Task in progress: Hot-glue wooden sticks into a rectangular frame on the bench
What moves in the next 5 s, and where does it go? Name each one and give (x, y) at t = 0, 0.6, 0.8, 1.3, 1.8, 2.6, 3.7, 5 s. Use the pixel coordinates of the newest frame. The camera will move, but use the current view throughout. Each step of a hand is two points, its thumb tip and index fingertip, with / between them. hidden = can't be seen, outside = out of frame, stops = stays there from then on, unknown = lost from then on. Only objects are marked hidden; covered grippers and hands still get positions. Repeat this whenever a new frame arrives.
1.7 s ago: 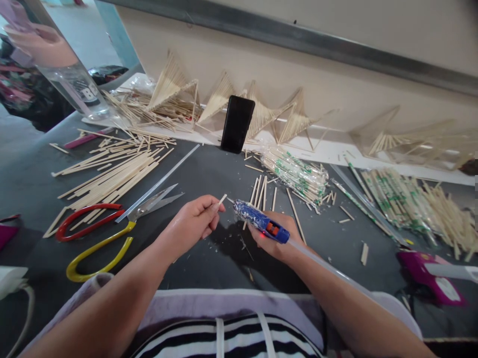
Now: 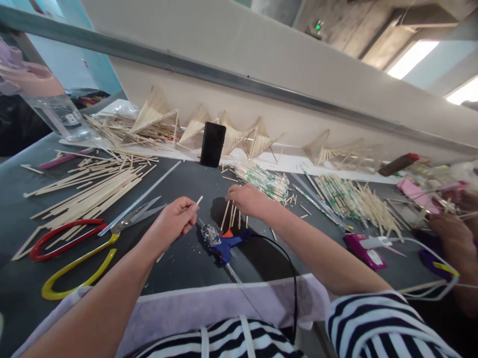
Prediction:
wooden stick: (180, 229) (175, 226) (175, 216) (207, 200) (214, 204) (229, 215) (237, 209) (234, 211)
wooden stick: (225, 215) (223, 199) (232, 182) (216, 190) (223, 192) (190, 173) (192, 216) (198, 214)
left hand: (202, 206)/(198, 212) (193, 203)/(190, 210) (194, 199)/(192, 205) (223, 183)/(215, 182) (224, 195)/(219, 196) (186, 167)/(182, 164) (208, 213)/(209, 209) (200, 213)/(212, 204)
right hand: (236, 202)/(228, 202) (238, 188)/(233, 193) (240, 188)/(239, 188) (222, 198)/(222, 185) (226, 191)/(229, 192) (238, 182)/(238, 190) (232, 185)/(229, 191) (222, 197)/(215, 200)

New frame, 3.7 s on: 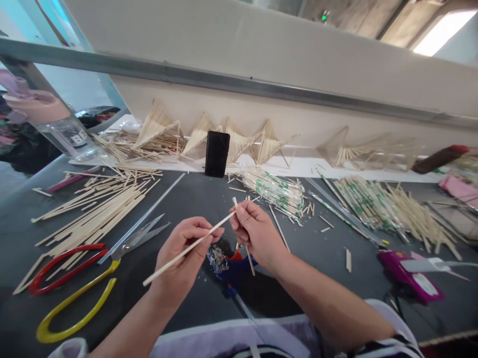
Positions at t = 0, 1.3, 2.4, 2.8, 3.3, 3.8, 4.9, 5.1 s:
wooden stick: (191, 247) (199, 239) stops
left hand: (210, 242)/(210, 238) (202, 240)/(215, 227) stops
right hand: (237, 206)/(234, 212) (226, 220)/(218, 222) stops

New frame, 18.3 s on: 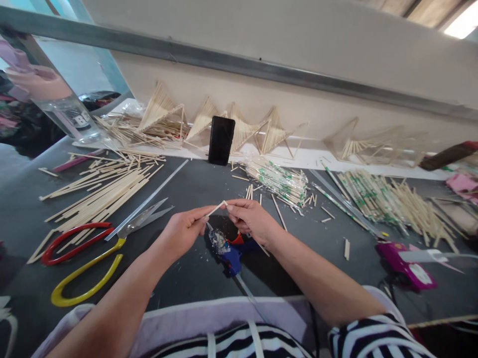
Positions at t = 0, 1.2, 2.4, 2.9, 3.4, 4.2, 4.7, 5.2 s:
wooden stick: (247, 229) (246, 229) (261, 213) (265, 205) (264, 205) (259, 208) stops
wooden stick: (201, 222) (201, 222) (220, 192) (226, 183) (225, 184) (230, 184) (225, 186) (223, 186)
left hand: (207, 220)/(217, 208) (207, 220)/(217, 208) (227, 193)/(235, 184) (234, 183)/(241, 177) (232, 183)/(239, 178) (232, 187)/(243, 182) (231, 187)/(240, 182) (232, 186)/(238, 182)
right hand: (226, 206)/(220, 208) (225, 206)/(221, 208) (246, 187)/(238, 185) (254, 177)/(246, 177) (253, 178)/(245, 179) (249, 183)/(244, 182) stops

